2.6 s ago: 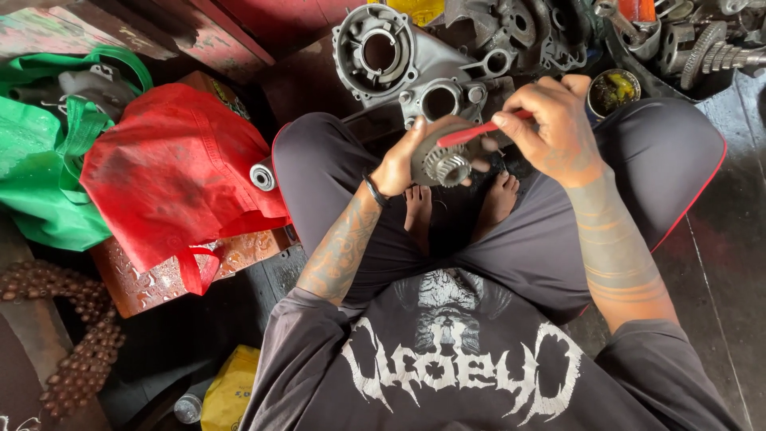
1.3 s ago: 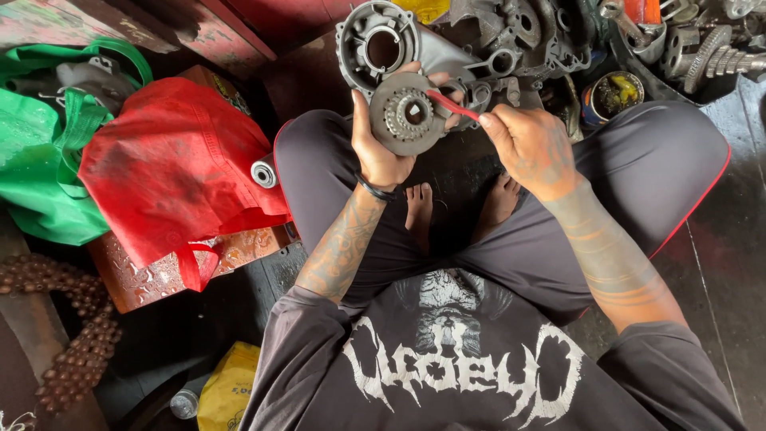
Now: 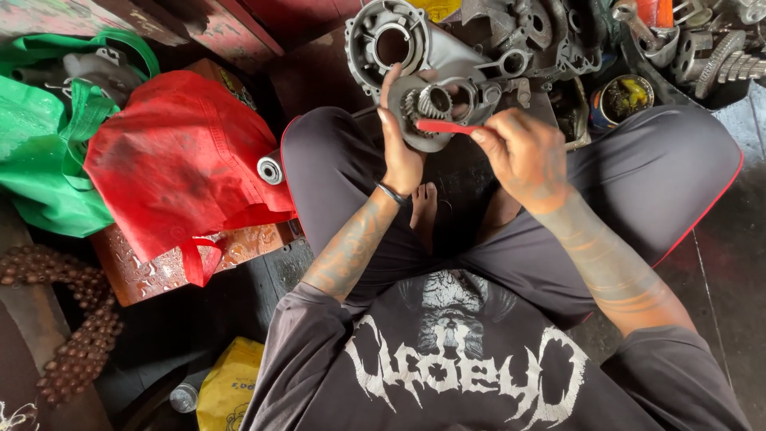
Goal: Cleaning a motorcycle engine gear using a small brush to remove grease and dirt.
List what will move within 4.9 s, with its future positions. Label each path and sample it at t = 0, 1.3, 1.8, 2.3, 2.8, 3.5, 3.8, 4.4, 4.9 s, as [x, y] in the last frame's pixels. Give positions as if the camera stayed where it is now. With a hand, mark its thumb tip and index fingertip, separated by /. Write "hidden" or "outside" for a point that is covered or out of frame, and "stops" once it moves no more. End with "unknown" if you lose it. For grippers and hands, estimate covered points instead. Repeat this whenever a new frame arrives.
metal gear with round plate: [421, 111] [438, 154] [446, 171] [440, 155] [466, 178] [455, 162] [462, 161] [453, 165] [459, 167]
small red-handled brush: [473, 131] [540, 101] [496, 150] [510, 137] [484, 154] [503, 139] [507, 135] [509, 137] [505, 146]
left hand: [381, 111]/[399, 65] [412, 95]/[484, 99] [444, 141]/[485, 153] [424, 133]/[476, 125] [449, 129]/[488, 147] [434, 115]/[490, 127] [446, 122]/[484, 131] [447, 123]/[487, 130] [458, 128]/[480, 146]
right hand: [473, 128]/[491, 131] [541, 109]/[572, 95] [494, 149]/[517, 143] [508, 135]/[535, 134] [476, 152]/[509, 143] [504, 132]/[528, 127] [502, 133]/[525, 131] [497, 134]/[527, 137] [492, 137]/[525, 145]

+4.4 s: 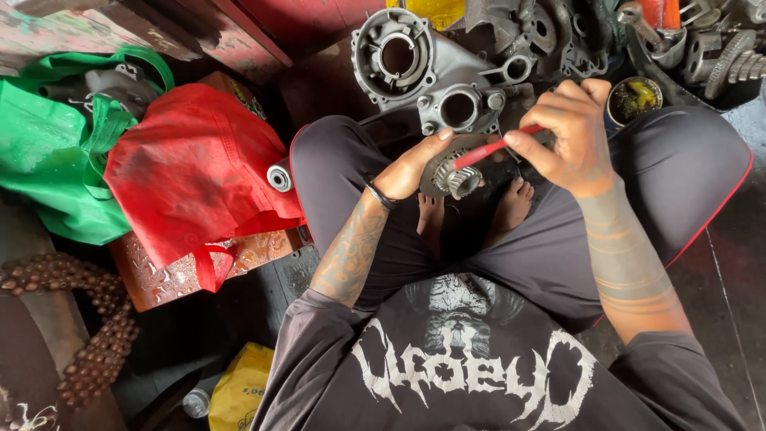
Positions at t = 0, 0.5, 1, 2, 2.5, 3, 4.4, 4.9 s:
metal gear with round plate: [454, 169] [459, 171] [460, 170] [465, 169] [446, 142] [437, 133] [417, 121] [443, 124]
small red-handled brush: [507, 141] [504, 150] [501, 155] [519, 147] [534, 132] [502, 144] [501, 143] [490, 147]
left hand: [447, 128]/[487, 135] [458, 132]/[480, 150] [458, 134]/[475, 160] [468, 140]/[497, 144] [432, 104]/[478, 103] [415, 98]/[461, 90] [405, 108]/[427, 68] [448, 138]/[457, 83]
right hand: [495, 138]/[526, 141] [491, 142]/[524, 149] [491, 147]/[524, 149] [507, 150]/[531, 141] [531, 129]/[550, 128] [505, 137]/[523, 139] [513, 138]/[526, 146] [498, 143]/[515, 160]

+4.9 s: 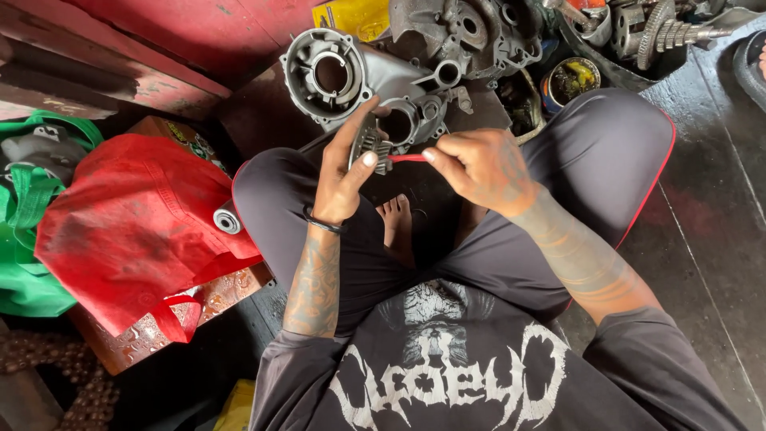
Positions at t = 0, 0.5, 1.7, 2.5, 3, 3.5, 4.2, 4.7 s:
metal gear with round plate: [370, 145] [365, 146] [387, 169] [326, 144] [315, 124] [356, 122] [415, 119] [402, 130]
small red-handled brush: [421, 158] [419, 153] [446, 136] [574, 144] [611, 117] [654, 86] [524, 65] [459, 121]
left hand: [376, 159]/[377, 102] [369, 167]/[372, 97] [359, 139]/[418, 124] [274, 135]/[316, 88] [263, 123]/[293, 72] [291, 92]/[359, 55] [352, 81]/[440, 53] [351, 102]/[416, 67]
right hand: [428, 154]/[449, 166] [434, 152]/[434, 162] [439, 138]/[485, 151] [580, 147]/[576, 148] unknown

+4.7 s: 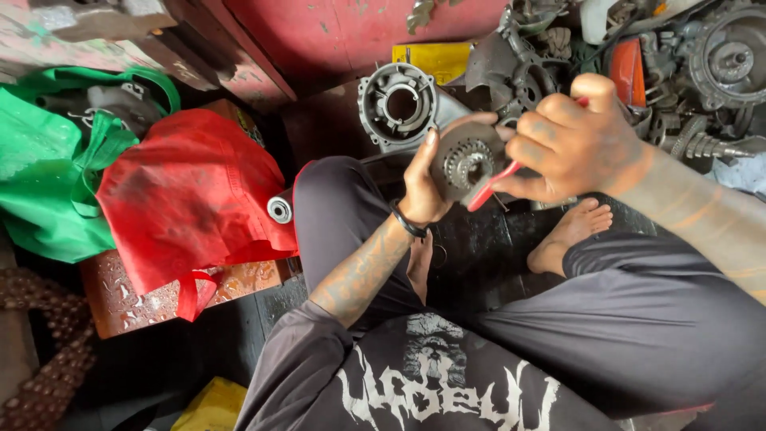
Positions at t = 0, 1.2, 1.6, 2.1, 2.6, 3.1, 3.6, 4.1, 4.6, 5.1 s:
metal gear with round plate: [468, 162] [462, 165] [465, 166] [461, 161] [444, 144] [453, 154] [459, 162] [464, 171] stops
small red-handled brush: [519, 164] [542, 111] [550, 119] [569, 102] [496, 162] [517, 161] [544, 124] [528, 143] stops
left hand: [433, 129]/[492, 114] [420, 128]/[486, 123] [423, 130]/[489, 125] [421, 126]/[482, 115] [431, 130]/[454, 104] [449, 155]/[469, 110] [408, 140]/[482, 113] [416, 144]/[492, 123] [416, 145]/[493, 127] [423, 146]/[497, 131]
right hand: [488, 172]/[531, 134] [503, 131]/[555, 108] [508, 139]/[555, 115] [525, 118]/[577, 99] [501, 172]/[498, 158] [530, 154]/[535, 158] [537, 127]/[549, 121] [521, 139]/[535, 144] [524, 146]/[539, 144] [523, 147]/[536, 145]

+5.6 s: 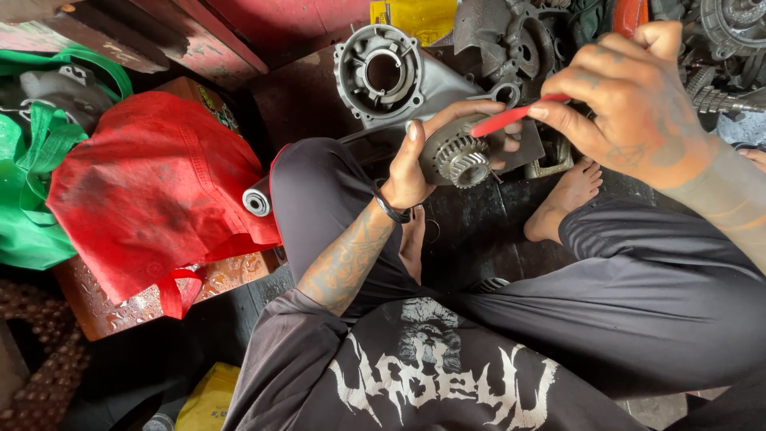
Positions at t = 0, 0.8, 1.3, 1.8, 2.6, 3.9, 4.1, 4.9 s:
metal gear with round plate: [461, 153] [475, 159] [476, 162] [447, 129] [437, 118] [399, 90] [399, 91] [422, 106]
small red-handled brush: [543, 103] [527, 130] [528, 132] [583, 71] [513, 128] [565, 122] [552, 116] [591, 105]
left hand: [416, 122]/[498, 105] [435, 118]/[511, 112] [438, 119]/[513, 113] [389, 94]/[473, 78] [409, 98]/[447, 64] [331, 68]/[403, 37] [333, 69]/[401, 38] [365, 74]/[437, 58]
right hand: [529, 112]/[553, 103] [511, 129]/[527, 119] [515, 125]/[536, 113] [561, 81]/[585, 73] [541, 113]/[516, 114] [603, 129]/[582, 112] [591, 120]/[572, 103] [613, 114]/[602, 96]

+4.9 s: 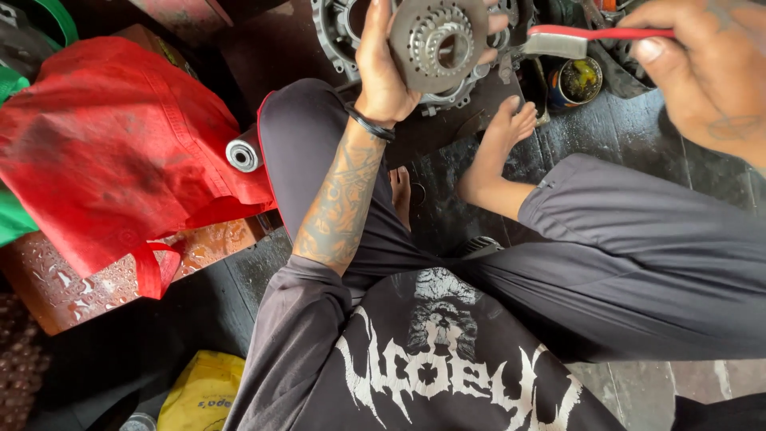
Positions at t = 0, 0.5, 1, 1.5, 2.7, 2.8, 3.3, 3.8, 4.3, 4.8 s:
metal gear with round plate: [439, 37] [443, 25] [450, 24] [454, 40] [457, 52] [457, 49] [454, 49] [462, 54] [459, 55] [451, 49]
small red-handled brush: [616, 34] outside outside outside [538, 3] [538, 1] outside [519, 8] [524, 16] outside
left hand: outside outside outside [386, 7]/outside [379, 8]/outside [376, 7]/outside [372, 6]/outside [387, 9]/[501, 1] [381, 12]/outside [369, 8]/outside
right hand: [640, 41]/[628, 23] outside outside outside [520, 8]/outside [523, 8]/outside outside [500, 17]/outside [509, 27]/[541, 7] outside

